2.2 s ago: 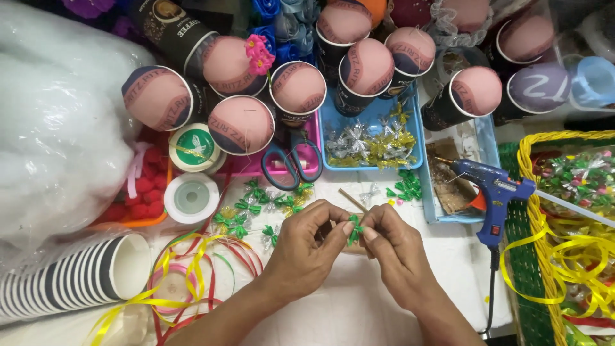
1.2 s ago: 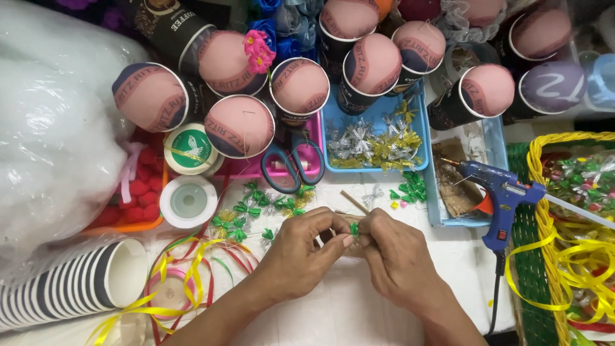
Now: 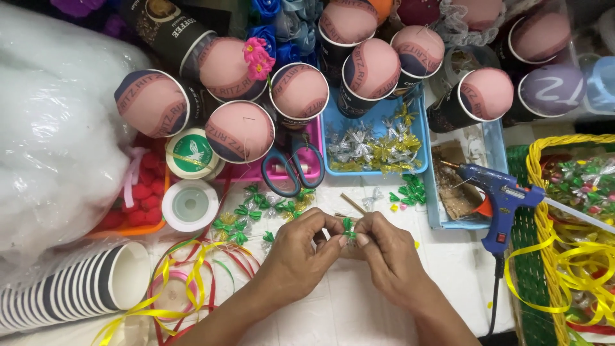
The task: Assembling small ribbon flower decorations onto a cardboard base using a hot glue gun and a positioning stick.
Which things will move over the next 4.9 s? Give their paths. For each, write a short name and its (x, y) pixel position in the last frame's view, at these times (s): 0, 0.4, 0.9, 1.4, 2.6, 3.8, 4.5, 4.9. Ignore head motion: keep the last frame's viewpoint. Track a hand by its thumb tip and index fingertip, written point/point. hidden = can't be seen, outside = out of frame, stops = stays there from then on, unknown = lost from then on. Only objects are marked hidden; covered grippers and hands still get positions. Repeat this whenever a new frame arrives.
left hand: (340, 239)/(341, 237) (339, 239)/(335, 240) (338, 239)/(339, 239) (337, 230)/(343, 227) (338, 237)/(340, 237) (344, 231)/(339, 237) (334, 214)/(334, 215) (332, 218)/(331, 219)
right hand: (361, 234)/(361, 240) (363, 232)/(353, 235) (363, 237)/(360, 241) (349, 236)/(350, 239) (364, 238)/(366, 246) (356, 229)/(356, 241) (374, 216)/(354, 219) (467, 238)/(443, 224)

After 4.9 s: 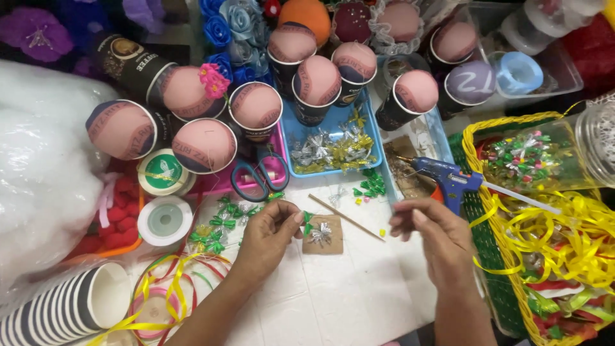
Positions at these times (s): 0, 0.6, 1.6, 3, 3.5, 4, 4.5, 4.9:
small green ribbon bow: (307, 223) (306, 224) (308, 226) hidden (327, 238) (307, 221) stops
blue hot glue gun: (451, 182) (449, 173) (438, 157) (443, 158) (438, 157) stops
left hand: (300, 214)/(300, 216) (300, 215)/(299, 219) (302, 218)/(301, 220) (395, 223)/(391, 223) (323, 229)/(320, 232) (315, 231)/(306, 229) (305, 223)/(301, 224) (307, 225)/(303, 228)
right hand: (416, 212)/(396, 205) (451, 214)/(466, 189) (443, 191)/(452, 170) (441, 198)/(452, 168) (358, 231)/(349, 216) (315, 222)/(320, 227) (313, 223)/(319, 232) (315, 226)/(325, 233)

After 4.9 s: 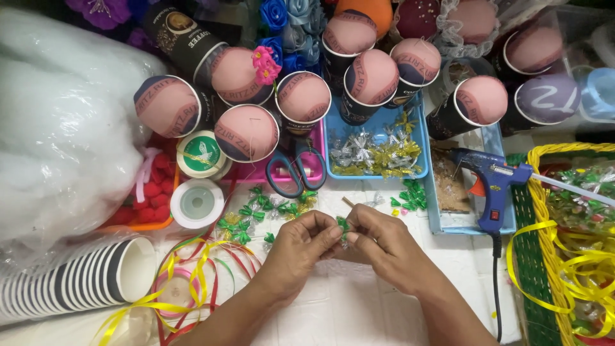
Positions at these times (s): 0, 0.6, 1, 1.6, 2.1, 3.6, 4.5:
small green ribbon bow: (343, 228) (346, 235) (341, 235) (347, 229) (340, 221) (341, 227) (346, 248)
right hand: (349, 234)/(358, 242) (350, 229)/(353, 241) (345, 235)/(350, 238) (349, 222)/(356, 230) (347, 220)/(351, 234) (348, 226)/(351, 237) (352, 250)/(362, 258)

